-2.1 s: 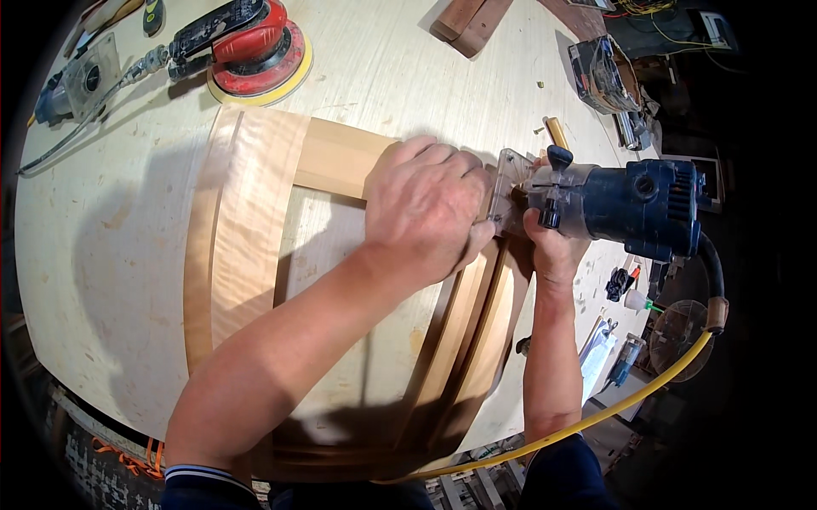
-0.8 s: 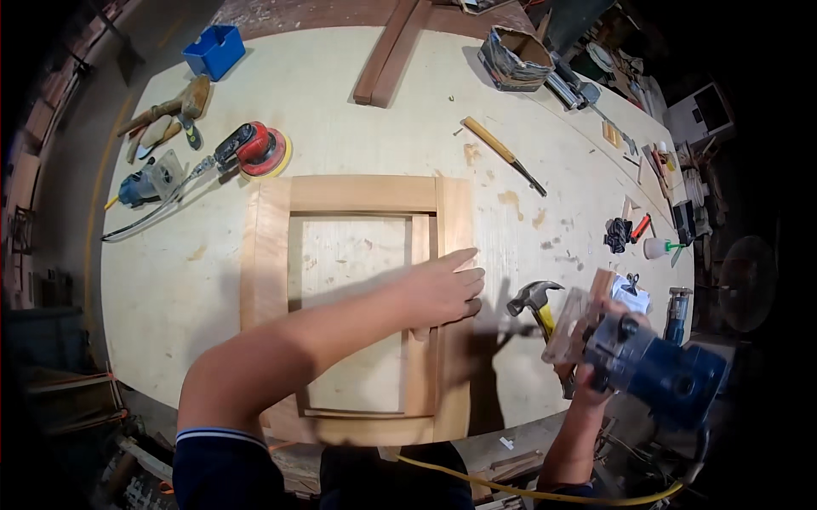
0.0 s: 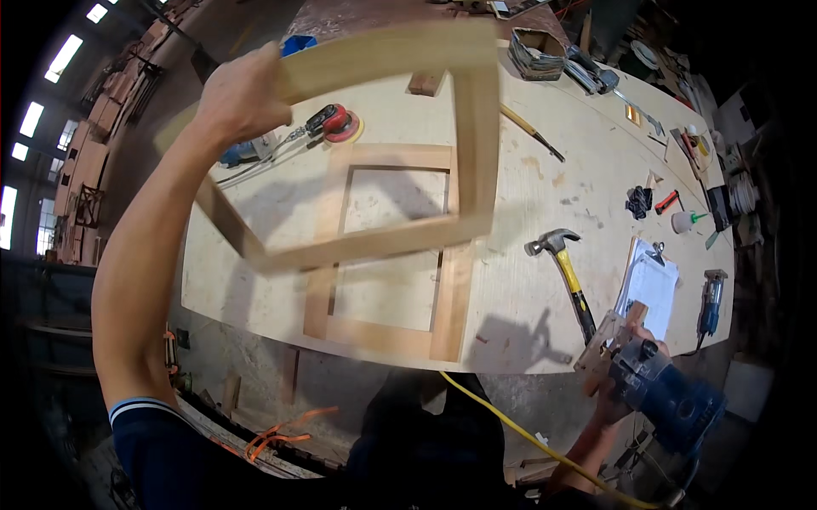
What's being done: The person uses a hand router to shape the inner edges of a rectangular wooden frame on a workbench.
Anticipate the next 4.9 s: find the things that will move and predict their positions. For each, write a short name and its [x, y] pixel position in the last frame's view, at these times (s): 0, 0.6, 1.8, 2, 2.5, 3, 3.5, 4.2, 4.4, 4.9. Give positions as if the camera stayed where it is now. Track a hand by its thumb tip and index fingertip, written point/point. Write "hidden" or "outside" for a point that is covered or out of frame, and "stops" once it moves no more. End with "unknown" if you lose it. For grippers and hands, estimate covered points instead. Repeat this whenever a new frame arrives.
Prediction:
blue hand router with clear base and yellow cord: [656, 385] [599, 388] [504, 395] [490, 393] [485, 391] [486, 398] [484, 394] [483, 387] [487, 384] [490, 379]
light rectangular wooden frame: [342, 159] [410, 243] [403, 258] [395, 262] [394, 272] [392, 280] [391, 282] [392, 279] stops
left hand: [284, 103]/[272, 75] [346, 248]/[330, 259] [427, 356]/[437, 327] [427, 365]/[441, 333] [432, 361]/[444, 341] [434, 351]/[439, 343] [435, 350]/[440, 343] [435, 349]/[443, 334] [433, 348]/[440, 333] [428, 347]/[437, 329]
right hand: [615, 371]/[650, 338] [545, 384]/[598, 337] [456, 397]/[496, 355] [445, 394]/[483, 355] [445, 392]/[479, 355] [450, 397]/[485, 357] [452, 391]/[488, 356] [451, 385]/[485, 349] [453, 382]/[487, 346] [451, 383]/[485, 340]

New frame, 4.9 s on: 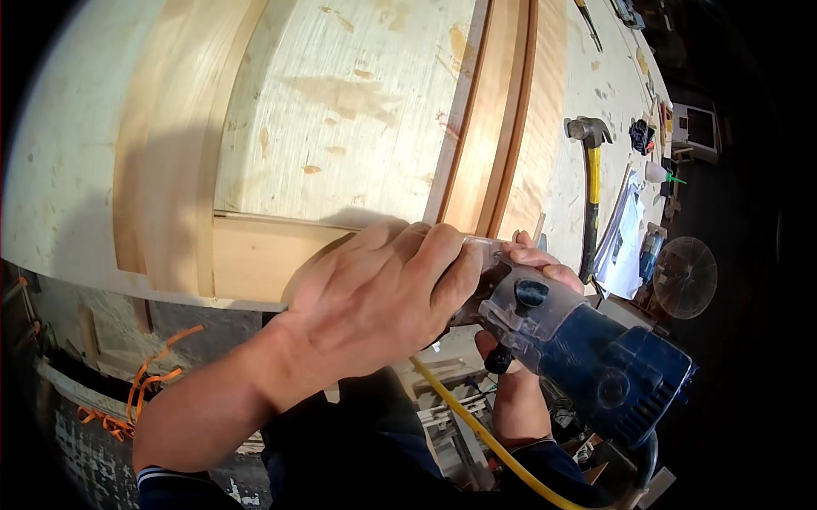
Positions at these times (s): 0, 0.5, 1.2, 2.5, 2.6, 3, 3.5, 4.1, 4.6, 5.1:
blue hand router with clear base and yellow cord: [577, 347] [583, 332] [596, 314] [647, 291] [676, 254] [675, 102] [636, 31] [630, 4] [627, 5] [626, 13]
light rectangular wooden frame: [366, 89] [371, 87] [352, 97] [417, 18] [417, 29] outside outside outside outside outside
left hand: [426, 281]/[461, 242] [438, 288]/[444, 264] [454, 298]/[441, 278] [421, 319]/[422, 303] [408, 323]/[404, 310] [438, 263]/[443, 215] [501, 17]/outside [499, 5]/outside [503, 2]/outside outside
right hand: [472, 350]/[545, 269] [496, 312]/[549, 261] [493, 314]/[552, 249] [546, 289]/[614, 209] [585, 258]/[637, 172] [590, 82]/[636, 45] [551, 13]/outside outside outside [542, 4]/outside

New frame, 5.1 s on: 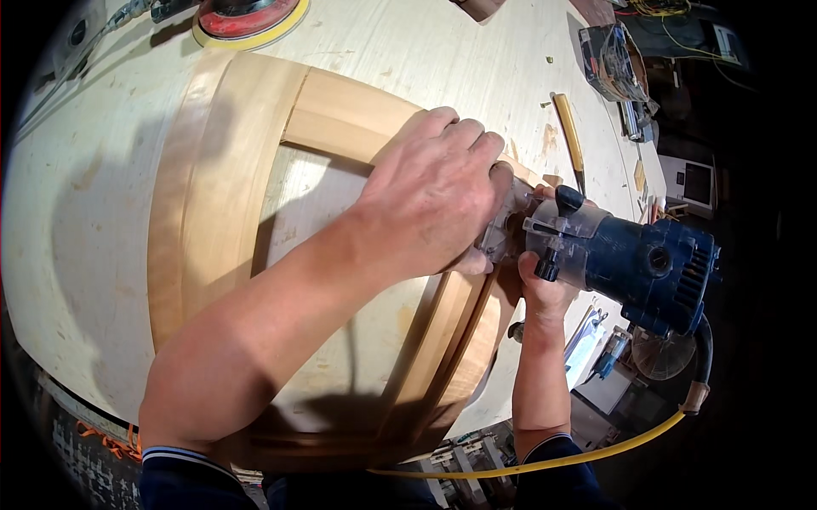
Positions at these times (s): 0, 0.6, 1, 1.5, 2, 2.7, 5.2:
blue hand router with clear base and yellow cord: [610, 255] [613, 245] [617, 232] [619, 222] [619, 207] [615, 196] [198, 493]
light rectangular wooden frame: [356, 297] [357, 297] [358, 295] [361, 292] [363, 297] [365, 299] [315, 436]
left hand: [472, 238]/[479, 184] [475, 240]/[497, 161] [480, 231]/[501, 155] [484, 226]/[502, 156] [491, 218]/[502, 153] [491, 210]/[501, 153] [175, 509]/[175, 463]
right hand: [511, 253]/[574, 197] [510, 245]/[576, 187] [523, 237]/[565, 178] [518, 222]/[563, 173] [530, 208]/[563, 160] [525, 193]/[563, 151] [201, 477]/[165, 474]

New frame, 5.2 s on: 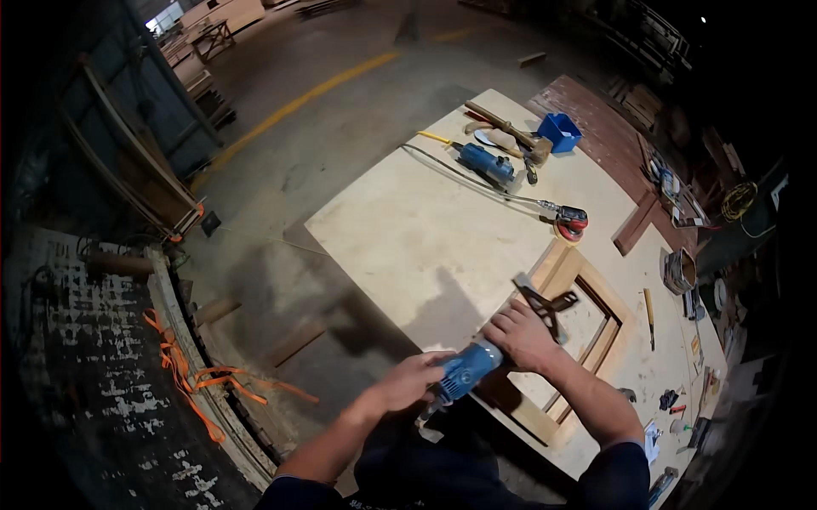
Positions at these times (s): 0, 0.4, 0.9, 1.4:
blue hand router with clear base and yellow cord: [475, 362] [360, 380] [333, 270] [404, 235]
left hand: [439, 369]/[453, 355] [349, 394]/[374, 380] [336, 297]/[333, 283] [403, 264]/[397, 251]
right hand: [498, 347]/[490, 331] [380, 377]/[363, 362] [489, 403]/[500, 377] [490, 410]/[505, 386]

